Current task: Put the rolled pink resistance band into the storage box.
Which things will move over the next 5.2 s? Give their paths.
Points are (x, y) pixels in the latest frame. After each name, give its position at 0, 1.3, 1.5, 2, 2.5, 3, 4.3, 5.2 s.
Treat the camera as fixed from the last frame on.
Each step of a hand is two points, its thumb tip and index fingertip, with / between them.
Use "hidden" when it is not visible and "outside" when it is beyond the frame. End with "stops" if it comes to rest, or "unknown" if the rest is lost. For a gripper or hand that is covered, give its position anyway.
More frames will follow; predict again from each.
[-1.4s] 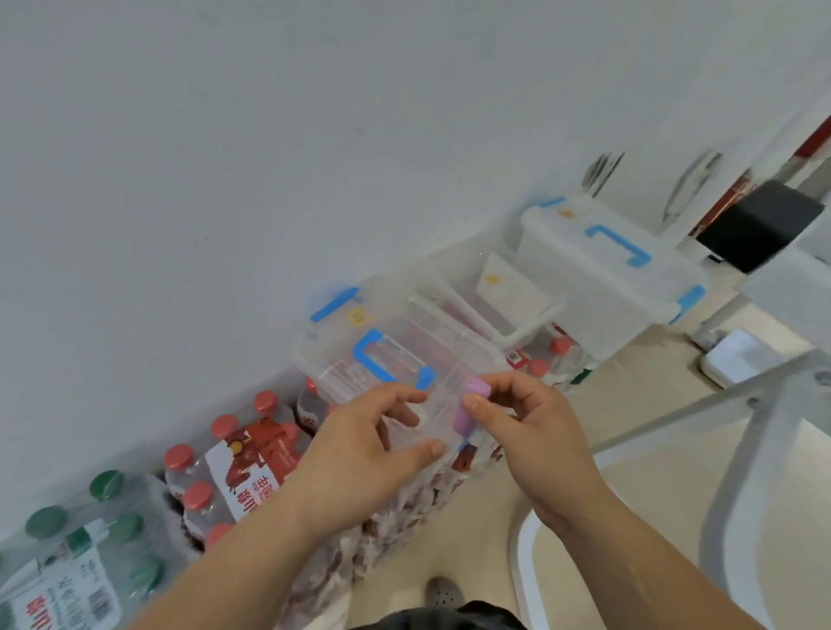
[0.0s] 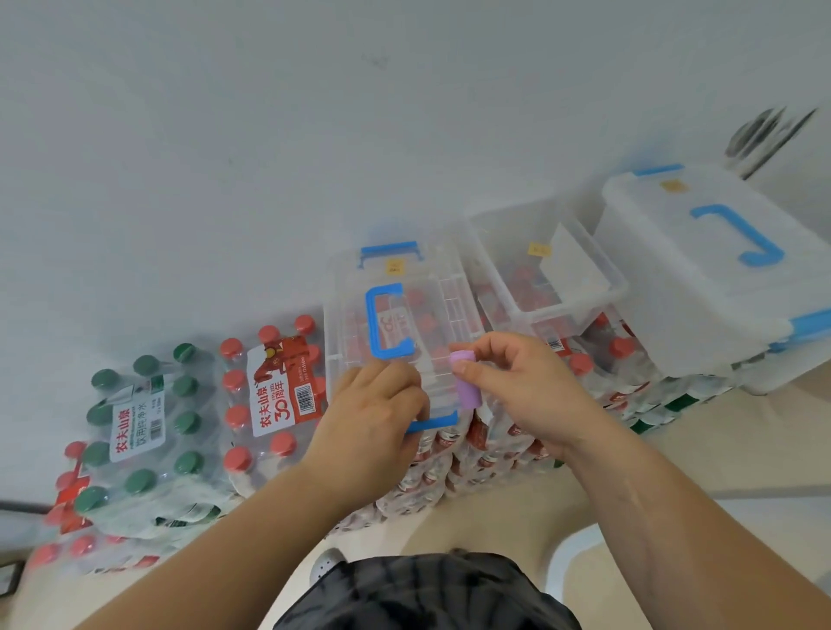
rolled pink resistance band: (465, 377) (377, 361) (352, 347) (342, 309) (408, 360) (419, 351) (378, 313) (174, 383)
clear lid with blue handle: (403, 327) (394, 398) (371, 390) (343, 360) (363, 361) (346, 368) (276, 350) (111, 422)
clear storage box with blue latches: (405, 344) (394, 411) (371, 403) (346, 377) (362, 375) (343, 380) (312, 383) (242, 372)
left hand: (420, 443)/(420, 426) (331, 326)/(336, 312) (304, 310)/(315, 308) (335, 381)/(333, 354) (358, 379)/(361, 369) (371, 352)/(352, 351) (315, 334)/(250, 322) (155, 404)/(112, 404)
right hand: (454, 364)/(459, 374) (363, 365)/(379, 368) (344, 350)/(353, 355) (338, 317)/(341, 319) (399, 365)/(409, 366) (414, 356)/(417, 358) (370, 316)/(381, 327) (160, 384)/(188, 395)

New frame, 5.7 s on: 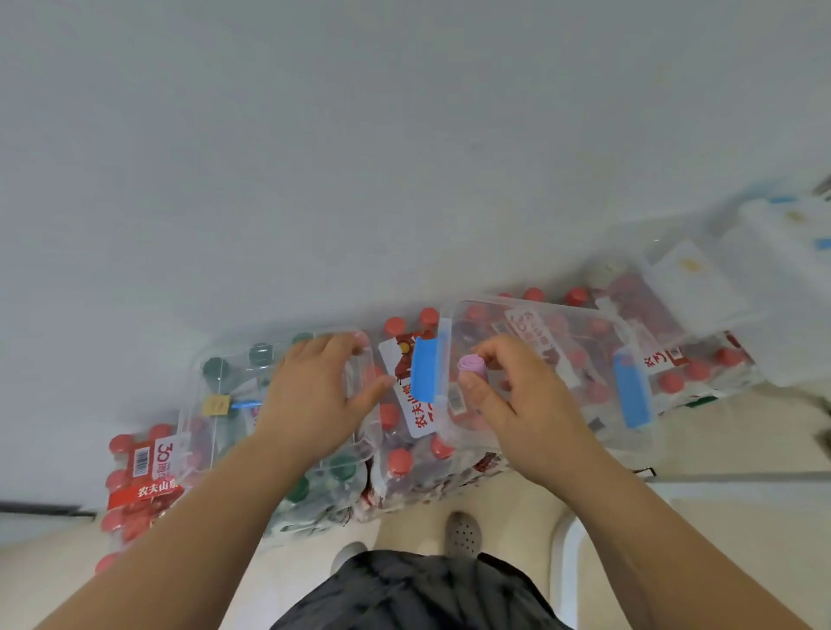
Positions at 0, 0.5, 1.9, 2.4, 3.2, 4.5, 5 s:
rolled pink resistance band: (471, 366) (478, 373) (442, 404) (444, 406) (452, 406) hidden hidden
clear lid with blue handle: (275, 405) (296, 399) (296, 399) (296, 399) (296, 399) (245, 396) (337, 317)
left hand: (389, 375)/(361, 355) (441, 374)/(436, 345) (439, 366)/(441, 359) (443, 364)/(445, 359) (438, 362)/(434, 363) (202, 394)/(165, 364) (237, 324)/(216, 266)
right hand: (467, 366)/(474, 372) (474, 384)/(485, 379) (446, 415)/(441, 404) (453, 413)/(447, 399) (475, 389)/(467, 396) (262, 390)/(297, 351) (381, 301)/(408, 284)

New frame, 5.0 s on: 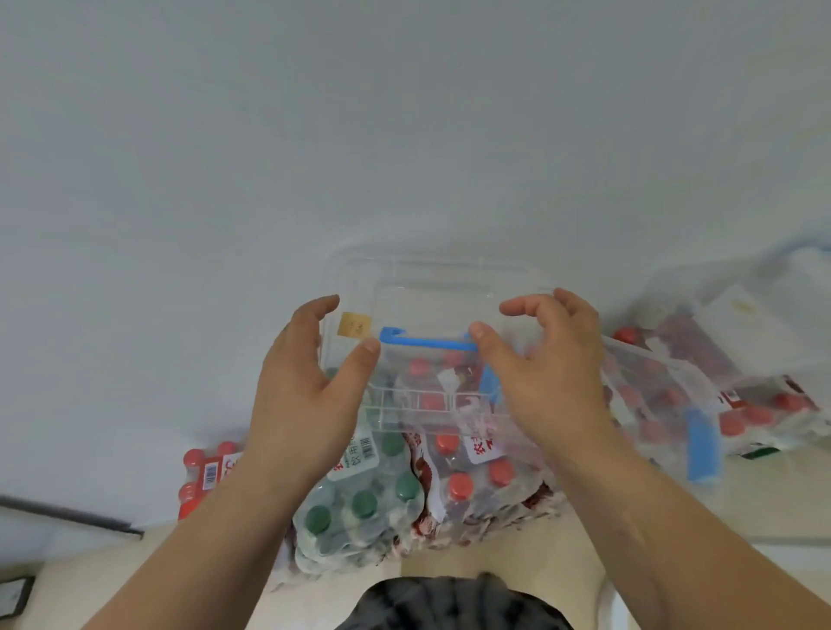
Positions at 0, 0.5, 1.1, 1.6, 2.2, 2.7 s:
clear lid with blue handle: (435, 340) (642, 392) (615, 409) (606, 409) (607, 406) (645, 365)
clear storage box with blue latches: (610, 409) (610, 409) (605, 422) (595, 422) (596, 417) (632, 379)
left hand: (363, 342)/(340, 296) (580, 359)/(560, 304) (562, 385)/(530, 348) (550, 386)/(509, 342) (540, 378)/(533, 373) (553, 334)/(562, 292)
right hand: (470, 329)/(493, 315) (661, 390)/(708, 357) (682, 431)/(695, 405) (686, 427)/(730, 410) (687, 428)/(685, 412) (709, 420)/(763, 401)

